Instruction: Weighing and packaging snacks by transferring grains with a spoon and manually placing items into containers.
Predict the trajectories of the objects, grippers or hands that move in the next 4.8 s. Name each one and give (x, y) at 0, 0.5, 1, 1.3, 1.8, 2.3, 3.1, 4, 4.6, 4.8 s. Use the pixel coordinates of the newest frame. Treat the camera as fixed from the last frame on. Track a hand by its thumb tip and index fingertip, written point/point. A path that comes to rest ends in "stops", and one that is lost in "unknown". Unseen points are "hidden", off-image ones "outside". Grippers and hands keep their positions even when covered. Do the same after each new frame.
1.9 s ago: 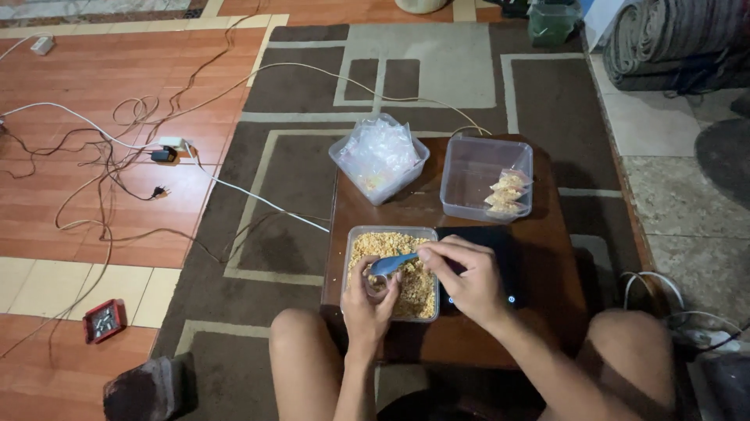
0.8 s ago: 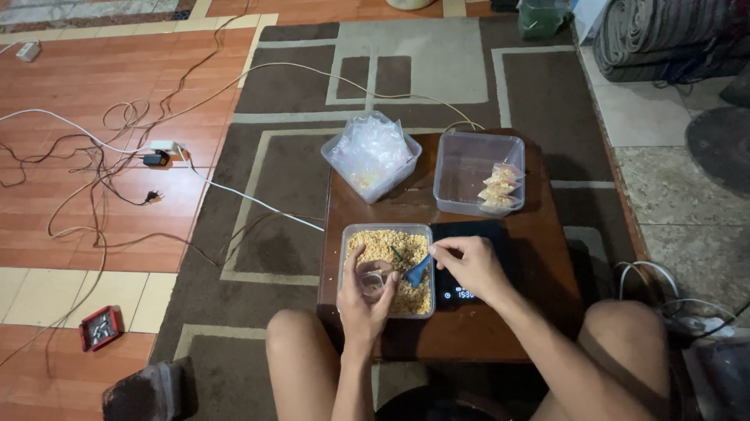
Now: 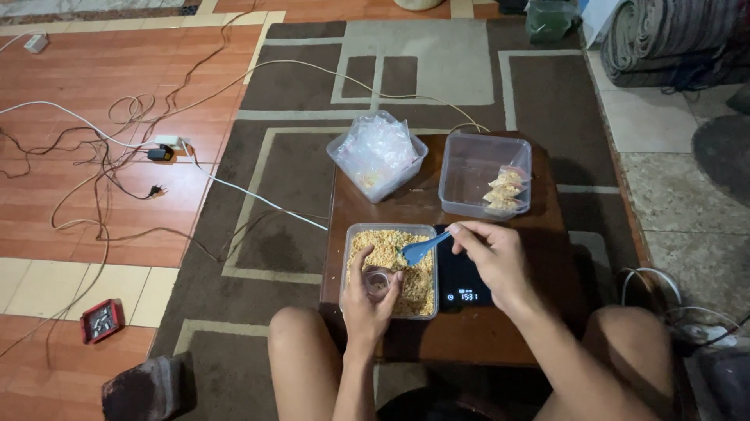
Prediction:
blue plastic spoon: (424, 247) (414, 248) (425, 275) (424, 276) (421, 278) (427, 269) (424, 275) (420, 245) (420, 282) (421, 282)
right hand: (454, 233)/(447, 231) (442, 241)/(438, 231) (440, 254)/(438, 254) (443, 254)/(439, 256) (438, 255)/(434, 256) (446, 249)/(442, 249) (438, 257)/(435, 252) (451, 236)/(448, 224) (435, 259)/(433, 255) (436, 258)/(433, 256)

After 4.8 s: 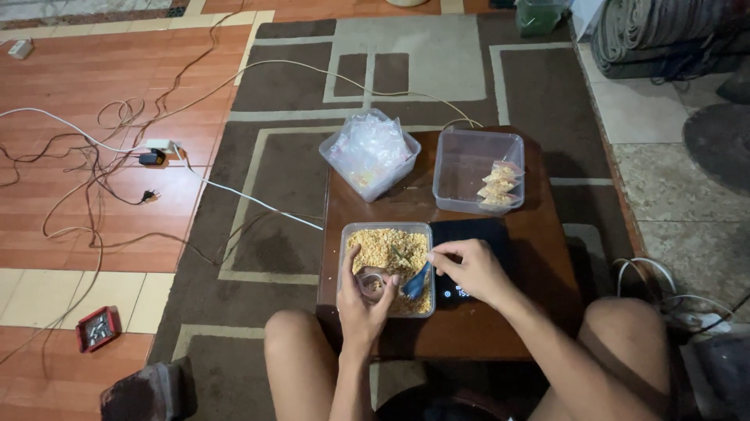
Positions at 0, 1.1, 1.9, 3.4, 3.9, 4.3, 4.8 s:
blue plastic spoon: (417, 282) (427, 247) (419, 272) (422, 271) (424, 240) (400, 251) (420, 285)
left hand: (396, 280)/(359, 245) (391, 275)/(370, 250) (372, 272)/(356, 249) (383, 272)/(359, 250) (397, 273)/(371, 249) (394, 274)/(371, 249) (387, 272)/(370, 248)
right hand: (433, 258)/(429, 256) (456, 234)/(449, 230) (436, 254)/(433, 247) (440, 252)/(435, 253) (452, 224)/(447, 223) (427, 249)/(421, 243) (437, 261)/(433, 258)

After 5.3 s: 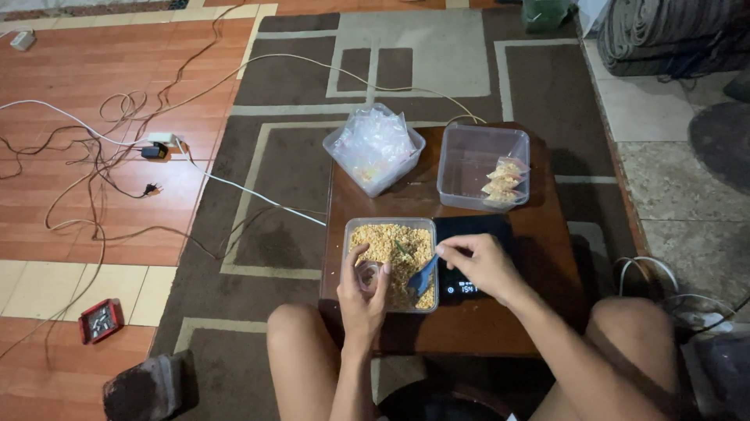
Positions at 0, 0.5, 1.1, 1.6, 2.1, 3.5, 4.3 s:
blue plastic spoon: (423, 276) (430, 247) (420, 249) (419, 275) (418, 275) (417, 242) (420, 275)
left hand: (387, 268)/(370, 245) (404, 280)/(366, 242) (401, 277)/(365, 240) (390, 272)/(364, 241) stops
right hand: (441, 252)/(438, 248) (459, 232)/(452, 229) (446, 241)/(443, 231) (436, 256)/(435, 251) (435, 254)/(434, 250) (450, 231)/(444, 222) (436, 255)/(435, 250)

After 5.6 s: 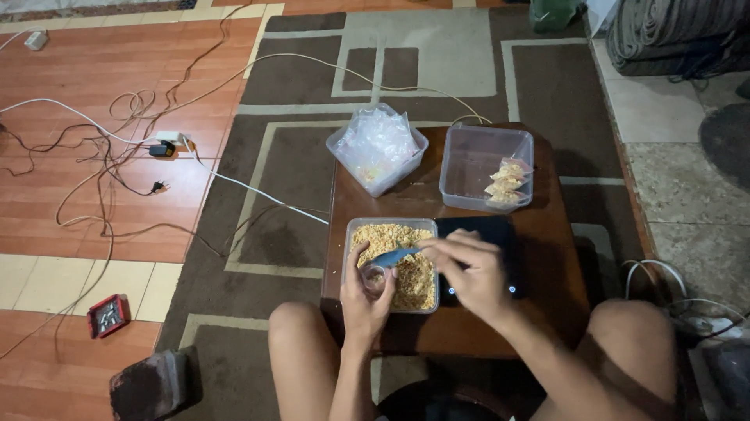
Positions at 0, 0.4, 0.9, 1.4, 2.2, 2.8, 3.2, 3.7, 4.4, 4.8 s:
blue plastic spoon: (395, 256) (425, 276) (423, 274) (400, 250) (410, 290) (413, 283) (421, 275) (429, 266) (390, 257) (418, 272)
right hand: (427, 252)/(421, 242) (439, 256)/(436, 250) (443, 252)/(441, 248) (434, 243)/(428, 230) (423, 275)/(416, 277) (432, 263)/(426, 265) (443, 255)/(438, 255) (448, 250)/(446, 248) (420, 252)/(413, 246) (439, 255)/(433, 251)

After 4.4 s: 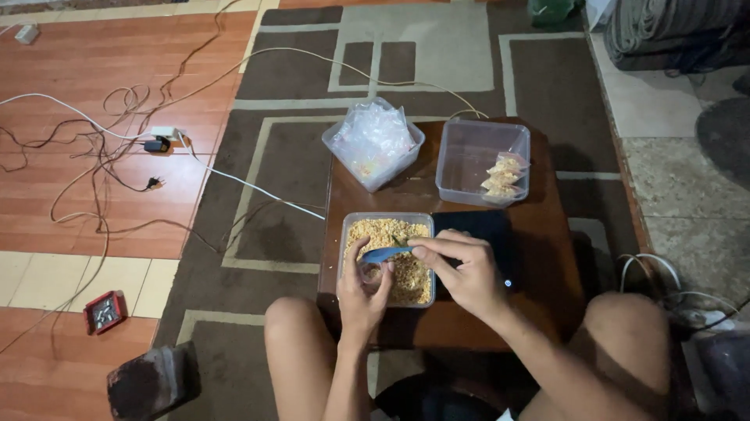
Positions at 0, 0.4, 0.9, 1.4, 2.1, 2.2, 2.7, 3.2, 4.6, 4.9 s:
blue plastic spoon: (387, 254) (415, 269) (419, 265) (415, 271) (419, 265) (423, 264) (428, 253) (425, 235) (410, 278) (411, 278)
right hand: (417, 248)/(410, 242) (436, 251)/(430, 247) (442, 246)/(438, 244) (436, 254)/(432, 249) (439, 248)/(435, 245) (443, 245)/(439, 243) (450, 233)/(447, 232) (454, 223)/(450, 220) (427, 264)/(421, 261) (434, 260)/(428, 259)

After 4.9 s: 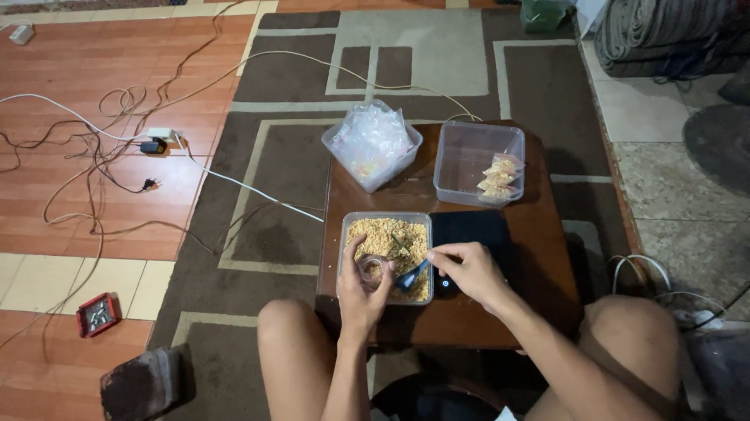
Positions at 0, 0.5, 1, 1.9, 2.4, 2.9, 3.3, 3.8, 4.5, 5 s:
blue plastic spoon: (411, 276) (423, 265) (426, 262) (402, 243) (415, 272) (424, 261) (426, 255) (402, 245) (416, 266) (427, 262)
right hand: (434, 259)/(428, 258) (444, 250)/(441, 248) (449, 247)/(446, 246) (430, 235)/(426, 231) (434, 257)/(428, 253) (444, 244)/(442, 242) (449, 238)/(446, 237) (428, 240)/(423, 235) (437, 250)/(433, 248) (448, 245)/(444, 245)

